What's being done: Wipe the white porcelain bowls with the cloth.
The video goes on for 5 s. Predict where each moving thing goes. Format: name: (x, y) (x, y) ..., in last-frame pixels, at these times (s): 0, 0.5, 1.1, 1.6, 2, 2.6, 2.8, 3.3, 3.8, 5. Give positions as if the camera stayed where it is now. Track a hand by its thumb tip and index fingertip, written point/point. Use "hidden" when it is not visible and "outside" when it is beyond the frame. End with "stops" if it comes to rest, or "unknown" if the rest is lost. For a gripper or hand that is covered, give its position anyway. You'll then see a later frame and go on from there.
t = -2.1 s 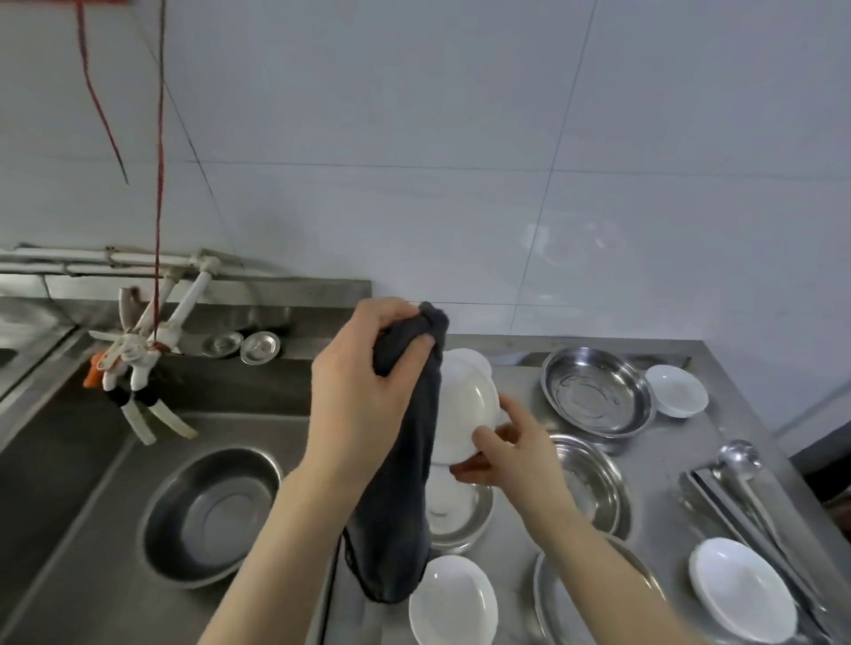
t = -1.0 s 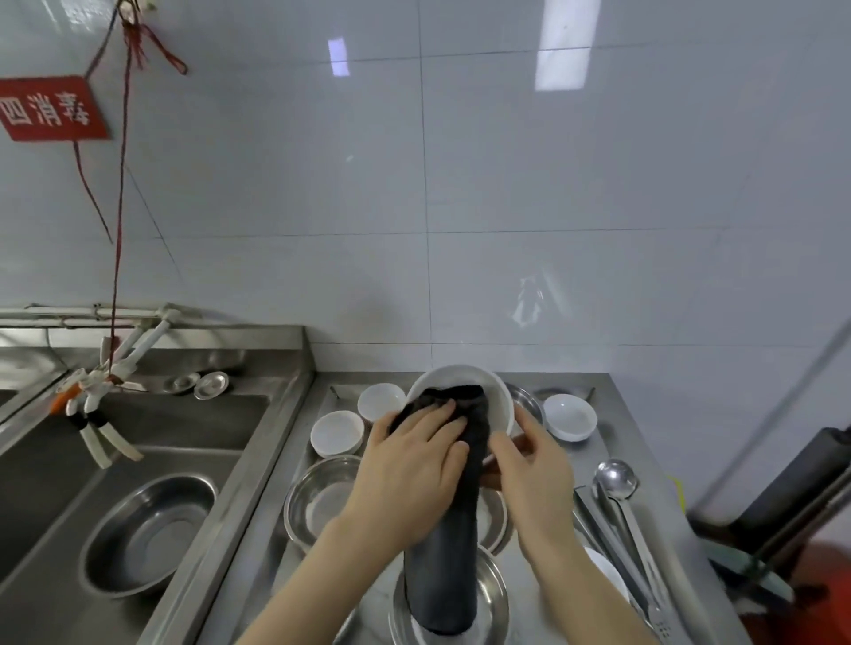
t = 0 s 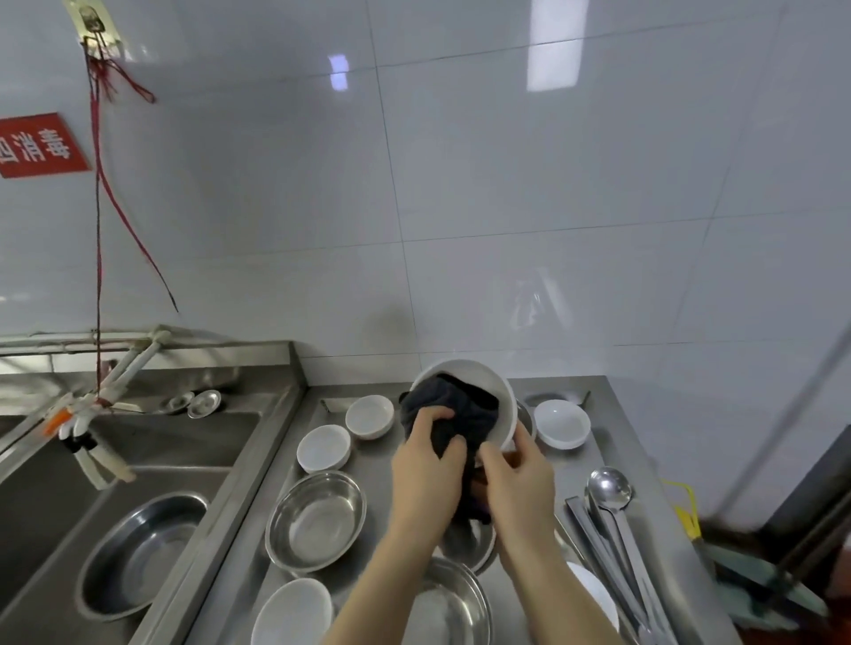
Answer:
dark gray and purple cloth: (449, 410) (456, 417) (461, 432) (456, 516) (466, 430) (454, 441) (466, 474) (460, 438) (452, 510) (479, 526)
white porcelain bowl: (468, 396) (475, 388) (487, 406) (496, 453) (479, 412) (473, 425) (470, 422) (477, 421) (483, 474) (486, 454)
left hand: (460, 435)/(460, 410) (459, 415)/(464, 398) (451, 429)/(467, 413) (450, 456)/(479, 439) (456, 447)/(463, 421) (443, 458)/(453, 434) (446, 460)/(457, 433) (451, 456)/(460, 429) (450, 489)/(471, 463) (453, 473)/(474, 449)
right hand: (482, 450)/(478, 421) (499, 409)/(482, 392) (505, 417)/(503, 382) (529, 445)/(498, 407) (504, 441)/(504, 394) (481, 438)/(495, 395) (492, 458)/(491, 394) (505, 451)/(498, 393) (511, 463)/(480, 415) (523, 461)/(489, 414)

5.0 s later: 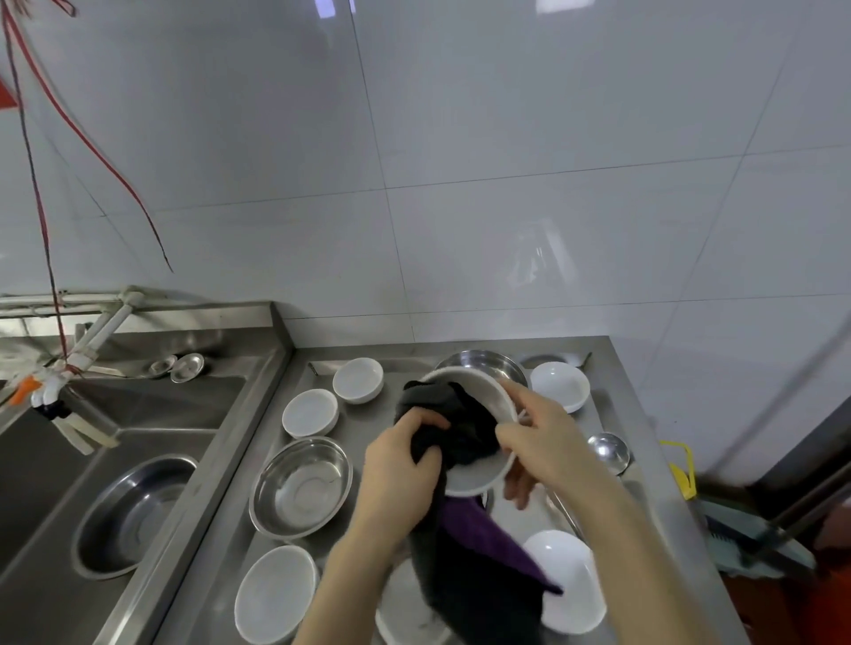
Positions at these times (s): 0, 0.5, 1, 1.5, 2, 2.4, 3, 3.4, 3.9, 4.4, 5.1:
dark gray and purple cloth: (459, 512) (440, 435) (436, 423) (426, 510) (438, 494) (435, 412) (417, 432) (433, 495) (453, 468) (426, 390) (431, 386)
white porcelain bowl: (468, 432) (448, 398) (455, 423) (463, 457) (443, 415) (448, 401) (433, 388) (451, 423) (447, 385) (443, 367) (448, 365)
left hand: (431, 452)/(455, 427) (431, 426)/(434, 410) (425, 435)/(442, 404) (428, 468)/(454, 440) (409, 436)/(428, 405) (421, 431)/(433, 396) (407, 425)/(414, 395) (413, 437)/(438, 409) (418, 415)/(430, 381) (412, 401)/(421, 371) (414, 397)/(429, 367)
right hand: (510, 441)/(473, 388) (460, 433)/(469, 365) (487, 434)/(463, 373) (500, 445)/(458, 404) (476, 430)/(453, 380) (479, 411)/(458, 368) (446, 411)/(449, 372) (485, 425)/(456, 396) (483, 404)/(459, 369) (454, 403)/(471, 344) (464, 396)/(468, 339)

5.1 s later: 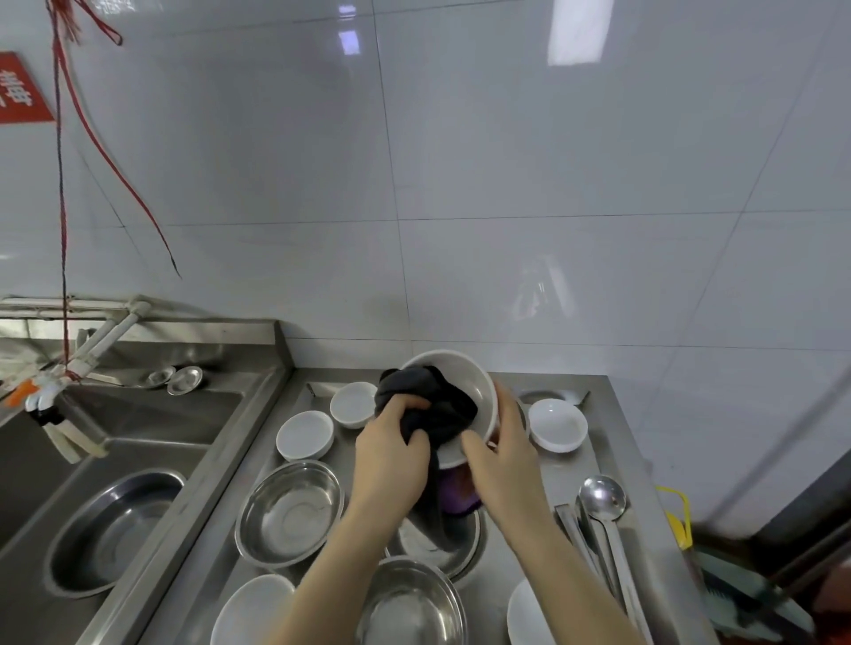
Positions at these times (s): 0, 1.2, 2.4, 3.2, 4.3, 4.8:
dark gray and purple cloth: (433, 419) (435, 418) (430, 428) (428, 406) (347, 443) (325, 406)
white porcelain bowl: (452, 399) (452, 388) (456, 409) (446, 376) (399, 392) (394, 379)
left hand: (416, 429)/(432, 400) (416, 420)/(431, 391) (413, 425)/(438, 400) (406, 402)/(425, 378) (357, 396)/(373, 377) (330, 362)/(302, 323)
right hand: (465, 432)/(473, 375) (457, 424)/(470, 372) (472, 413)/(468, 364) (452, 415)/(462, 368) (399, 441)/(399, 437) (397, 411)/(392, 401)

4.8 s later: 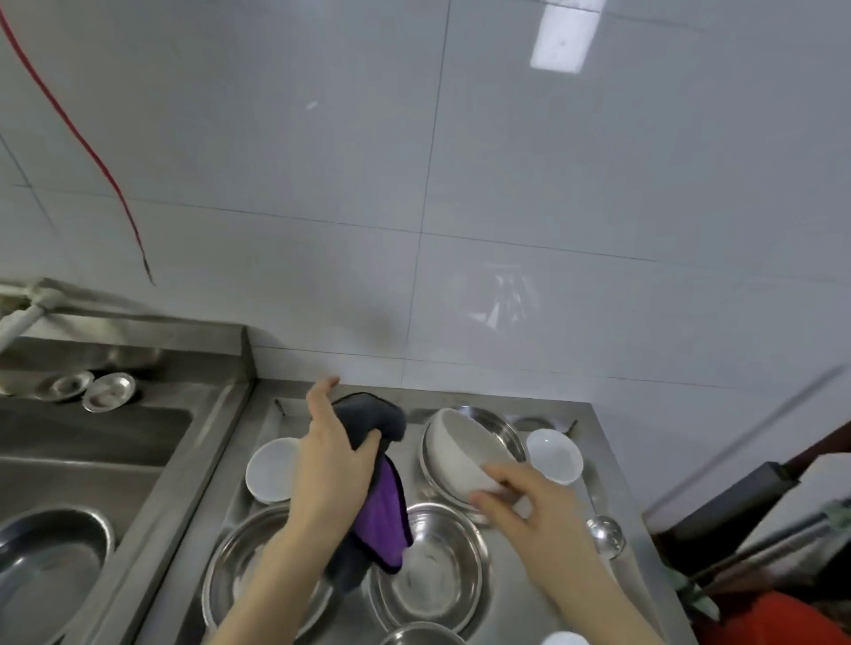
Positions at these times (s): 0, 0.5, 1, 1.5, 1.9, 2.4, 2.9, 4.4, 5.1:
dark gray and purple cloth: (375, 485) (438, 456) (502, 479) (485, 485) (503, 430) (515, 472) (462, 487) (514, 485) (443, 536)
white porcelain bowl: (468, 457) (465, 430) (480, 411) (473, 416) (464, 386) (468, 393) (456, 416) (473, 384) (439, 437)
left hand: (377, 426)/(339, 373) (422, 423)/(444, 381) (486, 417)/(487, 371) (469, 379)/(520, 408) (491, 417)/(470, 359) (494, 434)/(492, 369) (436, 385)/(452, 362) (488, 388)/(481, 342) (395, 451)/(402, 435)
right hand: (471, 497)/(473, 490) (471, 424)/(461, 415) (506, 424)/(490, 416) (538, 420)/(522, 411) (511, 409)/(485, 384) (521, 406)/(493, 380) (524, 428)/(493, 405) (550, 420)/(508, 392) (455, 486)/(439, 474)

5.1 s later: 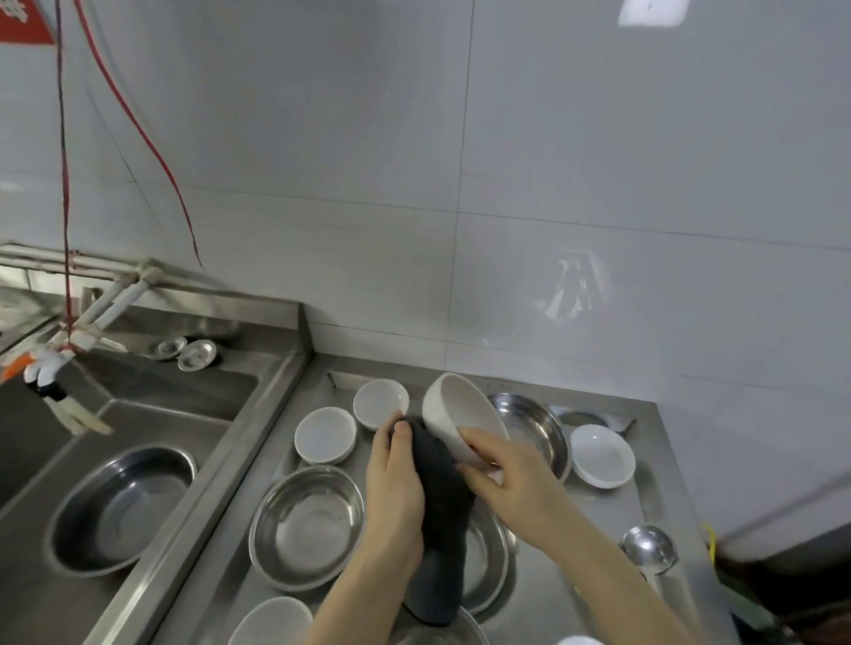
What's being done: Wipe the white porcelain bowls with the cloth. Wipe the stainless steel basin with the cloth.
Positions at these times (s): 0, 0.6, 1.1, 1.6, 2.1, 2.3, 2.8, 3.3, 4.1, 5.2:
dark gray and purple cloth: (440, 512) (377, 492) (377, 475) (425, 482) (441, 460) (437, 456) (487, 431) (532, 430) (525, 515) (531, 425)
white porcelain bowl: (465, 420) (417, 463) (404, 464) (393, 459) stops
stainless steel basin: (529, 434) (529, 434) (529, 434) (529, 434) (509, 443) (513, 434) (496, 421) (485, 413) (510, 368) (498, 378)
left hand: (400, 424)/(411, 411) (342, 448)/(357, 453) (351, 440)/(366, 442) (401, 431)/(418, 437) (418, 412)/(432, 417) (416, 404)/(423, 408) (502, 430)/(497, 405) (529, 450)/(558, 407) (537, 458)/(538, 456) (533, 474)/(555, 452)
right hand: (452, 464)/(437, 451) (424, 480)/(412, 477) (419, 477)/(407, 477) (540, 472)/(550, 505) (538, 485)/(540, 476) (543, 478)/(544, 466) (545, 474)/(537, 475) (552, 478)/(546, 480) (571, 455)/(569, 477) (588, 450)/(583, 464)

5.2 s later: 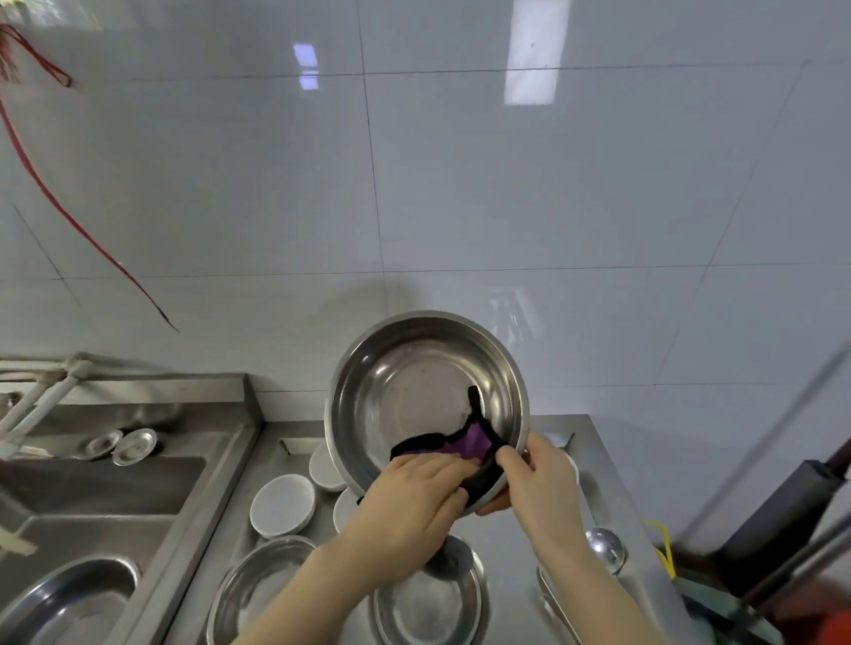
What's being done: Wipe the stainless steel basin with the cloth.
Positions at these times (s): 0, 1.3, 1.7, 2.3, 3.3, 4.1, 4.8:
dark gray and purple cloth: (459, 446) (403, 434) (406, 436) (397, 423) (410, 436) (404, 449) (381, 476)
stainless steel basin: (427, 410) (441, 430) (423, 401) (435, 418) (447, 425) (425, 418) (418, 465)
left hand: (464, 487)/(484, 466) (388, 446)/(396, 432) (419, 469)/(413, 451) (383, 446)/(389, 421) (407, 456)/(403, 444) (412, 469)/(407, 463) (385, 504)/(379, 494)
right hand: (509, 458)/(504, 470) (511, 487)/(504, 490) (471, 476)/(465, 474) (506, 456)/(493, 452) (529, 449)/(514, 451) (482, 483)/(480, 435) (482, 495)/(473, 458)

